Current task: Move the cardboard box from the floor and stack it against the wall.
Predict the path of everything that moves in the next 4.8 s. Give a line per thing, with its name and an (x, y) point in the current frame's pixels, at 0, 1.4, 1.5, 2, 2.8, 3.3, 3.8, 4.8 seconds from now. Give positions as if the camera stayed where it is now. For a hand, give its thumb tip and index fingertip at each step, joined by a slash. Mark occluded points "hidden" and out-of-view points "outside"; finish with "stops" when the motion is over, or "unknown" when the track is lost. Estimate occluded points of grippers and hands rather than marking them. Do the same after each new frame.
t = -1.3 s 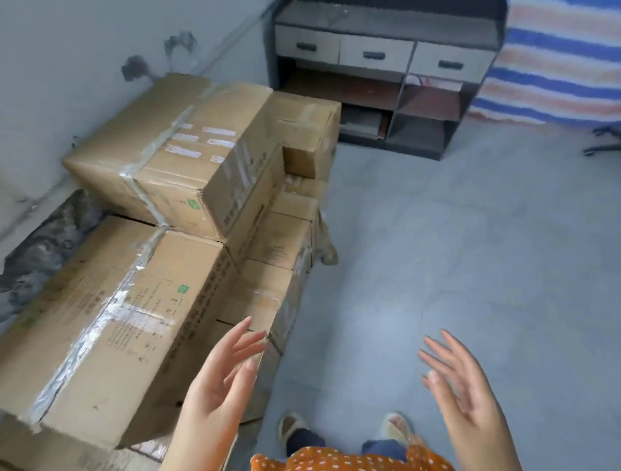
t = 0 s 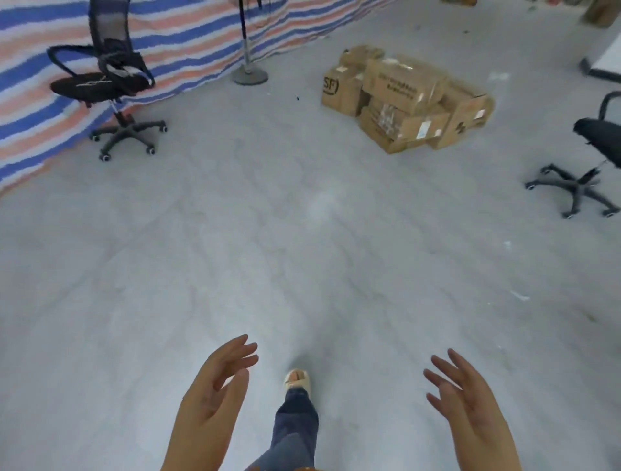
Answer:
cardboard box with white shipping label and green logos: (405, 83) (405, 83) (405, 83) (405, 83) (405, 83) (405, 83) (405, 83) (410, 65)
left hand: (251, 364)/(257, 340) (261, 76)/(264, 67) (260, 39)/(262, 39) (289, 28)/(291, 26) (347, 6)/(351, 3) (368, 4)/(370, 6) (379, 39)/(379, 41) (378, 49)/(376, 53)
right hand: (443, 372)/(448, 345) (340, 65)/(344, 72) (336, 67)/(337, 60) (341, 31)/(345, 41) (393, 34)/(395, 27) (412, 25)/(416, 27) (430, 56)/(432, 60) (435, 63)/(434, 66)

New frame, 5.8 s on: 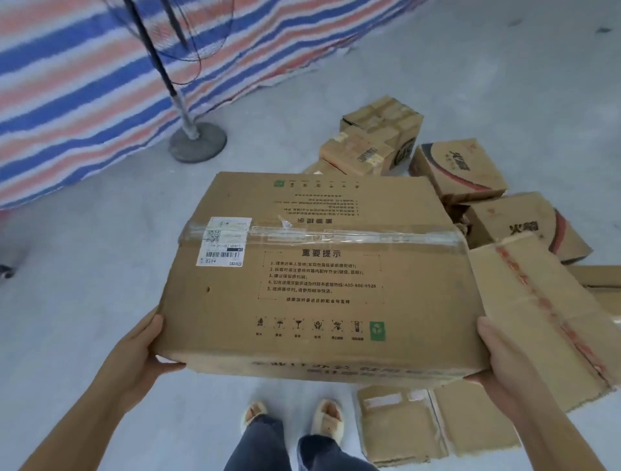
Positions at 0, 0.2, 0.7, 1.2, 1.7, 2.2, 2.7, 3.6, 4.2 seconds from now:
cardboard box with white shipping label and green logos: (322, 272) (257, 301) outside hidden hidden hidden hidden hidden hidden
left hand: (159, 319)/(174, 301) (58, 427)/(78, 396) unknown
right hand: (476, 318)/(457, 305) (409, 301)/(394, 308) outside outside unknown

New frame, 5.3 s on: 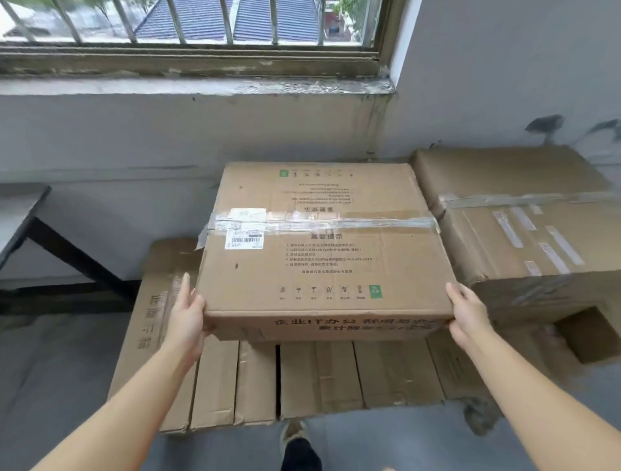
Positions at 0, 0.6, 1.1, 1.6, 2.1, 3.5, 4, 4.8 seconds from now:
cardboard box with white shipping label and green logos: (325, 248) (337, 228) (347, 224) (349, 225) (350, 229) (353, 255) (353, 255) hidden
left hand: (199, 292)/(187, 272) (222, 276)/(219, 267) (234, 273)/(233, 264) (231, 273)/(226, 268) (234, 279)/(228, 275) (331, 399)/(356, 368) outside unknown
right hand: (448, 281)/(443, 277) (431, 269)/(430, 285) (437, 271)/(445, 286) (437, 276)/(464, 288) (441, 277)/(469, 288) outside unknown

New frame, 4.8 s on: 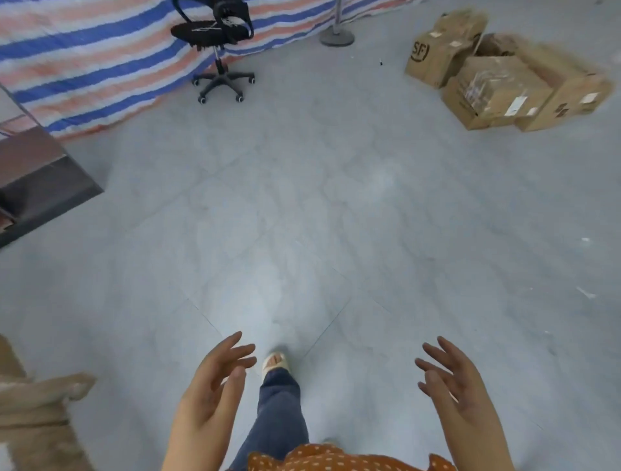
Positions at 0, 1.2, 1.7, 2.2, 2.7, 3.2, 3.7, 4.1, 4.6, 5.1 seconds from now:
left hand: (242, 378)/(250, 341) (383, 58)/(387, 55) (408, 12)/(404, 19) outside outside outside outside outside (483, 54)/(479, 55) (482, 54)/(483, 57)
right hand: (427, 374)/(435, 341) (476, 63)/(482, 71) (474, 66)/(480, 52) outside/(481, 4) outside outside outside (539, 17)/(543, 24) (507, 85)/(510, 93) (513, 84)/(515, 88)

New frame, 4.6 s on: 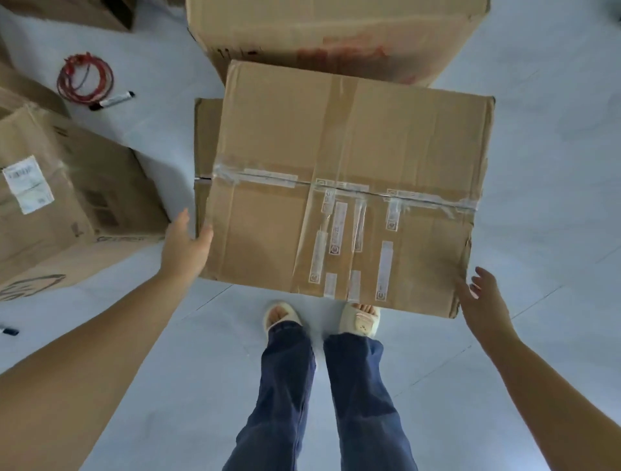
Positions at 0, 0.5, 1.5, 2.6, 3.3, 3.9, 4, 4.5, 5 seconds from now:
cardboard box with brown tape and white strips: (344, 189) (348, 181) outside hidden hidden hidden hidden hidden hidden
left hand: (210, 221)/(190, 210) (210, 221)/(217, 214) unknown
right hand: (455, 276)/(473, 267) (481, 273)/(476, 252) unknown

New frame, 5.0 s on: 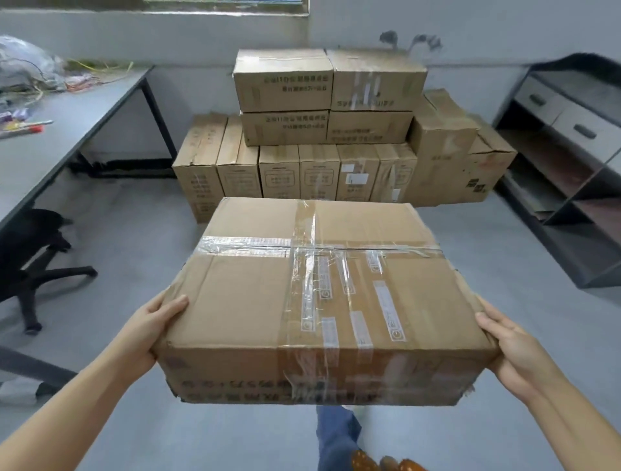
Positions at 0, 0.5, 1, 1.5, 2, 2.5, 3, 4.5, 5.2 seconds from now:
cardboard box with brown tape and white strips: (325, 296) (367, 160) (375, 77) (383, 16) (390, 9) (384, 20) (384, 24) (380, 14) hidden
left hand: (189, 292)/(194, 278) (279, 155)/(276, 152) (305, 70)/(304, 67) (325, 12)/(323, 8) (343, 6)/(341, 3) (340, 16)/(341, 12) (340, 18)/(340, 17) (360, 70)/(367, 65) (385, 113)/(395, 108)
right hand: (472, 315)/(457, 297) (474, 159)/(463, 148) (453, 83)/(447, 73) (451, 15)/(445, 6) (442, 4)/outside (432, 22)/(427, 14) (432, 25)/(429, 21) (395, 63)/(404, 80) (389, 112)/(398, 136)

